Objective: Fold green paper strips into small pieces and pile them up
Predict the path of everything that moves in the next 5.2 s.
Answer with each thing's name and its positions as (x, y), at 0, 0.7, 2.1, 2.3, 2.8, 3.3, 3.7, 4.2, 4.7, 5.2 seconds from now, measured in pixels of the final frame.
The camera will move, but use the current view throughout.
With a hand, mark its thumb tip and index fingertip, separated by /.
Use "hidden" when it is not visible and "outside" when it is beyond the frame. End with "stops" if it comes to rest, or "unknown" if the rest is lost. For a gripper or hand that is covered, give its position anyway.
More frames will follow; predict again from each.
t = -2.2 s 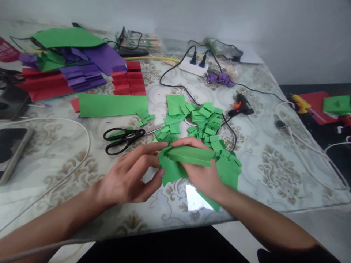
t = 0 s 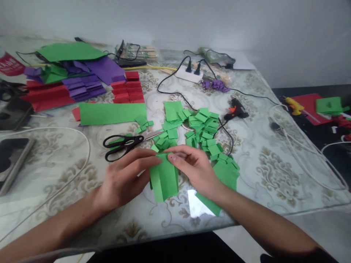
creased green paper sheet: (165, 176) (164, 170) (165, 159) (161, 158) (164, 157) stops
left hand: (150, 163)/(162, 162) (160, 162)/(160, 160) (162, 161)/(159, 158) (159, 156)/(154, 160) (158, 156)/(155, 160) (157, 154)/(156, 160) (156, 153)/(155, 159) stops
right hand: (166, 157)/(164, 154) (165, 164)/(164, 160) (169, 156)/(173, 148) (167, 158)/(169, 149) (173, 148)/(175, 156) (172, 147)/(175, 151) (173, 146)/(174, 149) (172, 148)/(174, 151) (175, 144)/(173, 148) (176, 145)/(173, 146)

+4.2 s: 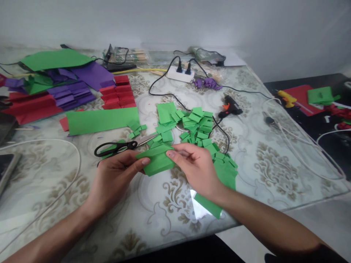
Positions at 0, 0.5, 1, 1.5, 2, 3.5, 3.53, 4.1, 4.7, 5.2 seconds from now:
creased green paper sheet: (157, 159) (158, 161) (158, 160) (157, 160) (156, 176) (160, 174) stops
left hand: (148, 159)/(147, 166) (149, 159)/(147, 166) (148, 159)/(147, 166) (150, 159)/(147, 166) (153, 166)/(153, 165) (152, 165)/(151, 165) (152, 164)/(152, 165) (157, 161)/(157, 164) stops
right hand: (165, 153)/(168, 155) (168, 149)/(166, 152) (169, 149)/(167, 150) (163, 155)/(168, 152) (155, 172)/(158, 161) (157, 165)/(159, 159) (157, 165)/(159, 158) (157, 162)/(159, 158) stops

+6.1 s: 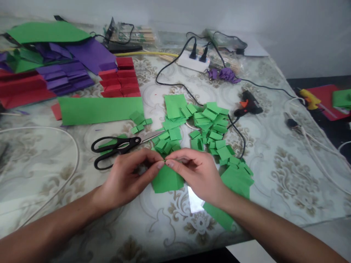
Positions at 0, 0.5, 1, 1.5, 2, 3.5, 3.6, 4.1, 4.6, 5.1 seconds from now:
creased green paper sheet: (167, 178) (166, 175) (167, 176) (166, 171) (167, 177) (167, 174) (166, 176) (168, 170) (170, 171) (170, 177)
right hand: (165, 163)/(165, 161) (166, 161)/(166, 160) (166, 162)/(166, 159) (166, 161)/(169, 163) (165, 162)/(167, 161) (173, 152)/(178, 170) (169, 158)/(174, 170) (170, 156)/(169, 159) (170, 158)/(169, 161) (166, 163)/(165, 163)

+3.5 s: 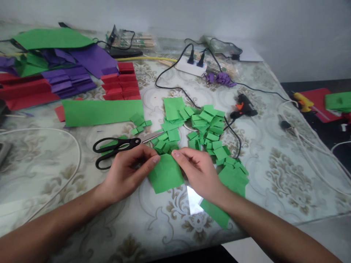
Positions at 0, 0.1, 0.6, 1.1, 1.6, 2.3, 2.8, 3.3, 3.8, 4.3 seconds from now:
creased green paper sheet: (166, 173) (165, 175) (167, 170) (168, 170) (168, 176) (168, 173) (167, 180) (169, 175) (167, 178) (169, 176)
right hand: (172, 152)/(176, 170) (167, 158)/(172, 169) (168, 156)/(168, 159) (168, 157)/(168, 161) (165, 162)/(164, 162) (166, 160)/(165, 161) (162, 166)/(161, 166) (166, 161)/(166, 162) (163, 163)/(162, 163) (167, 159)/(166, 159)

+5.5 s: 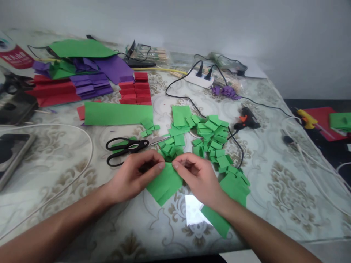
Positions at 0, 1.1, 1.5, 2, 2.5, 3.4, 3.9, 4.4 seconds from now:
creased green paper sheet: (164, 183) (160, 182) (164, 181) (164, 172) (172, 164) (172, 166) (171, 173) (170, 168)
left hand: (163, 164)/(161, 169) (161, 163)/(160, 167) (164, 166)/(161, 171) (162, 160)/(159, 167) (160, 162)/(159, 155) (159, 160)/(161, 154) (160, 163)/(161, 163) (158, 159)/(162, 161)
right hand: (173, 164)/(172, 167) (167, 171)/(167, 173) (168, 167)/(170, 169) (163, 175)/(169, 173) (177, 160)/(179, 152) (178, 160)/(174, 153) (177, 165)/(175, 165) (182, 167)/(177, 162)

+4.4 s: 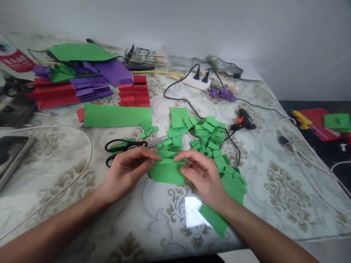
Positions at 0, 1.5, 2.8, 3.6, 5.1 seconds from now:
creased green paper sheet: (168, 169) (172, 170) (168, 164) (173, 160) (170, 164)
right hand: (180, 167)/(175, 162) (171, 167)/(173, 163) (168, 169)/(169, 163) (175, 157)/(181, 165) (171, 162)/(171, 162)

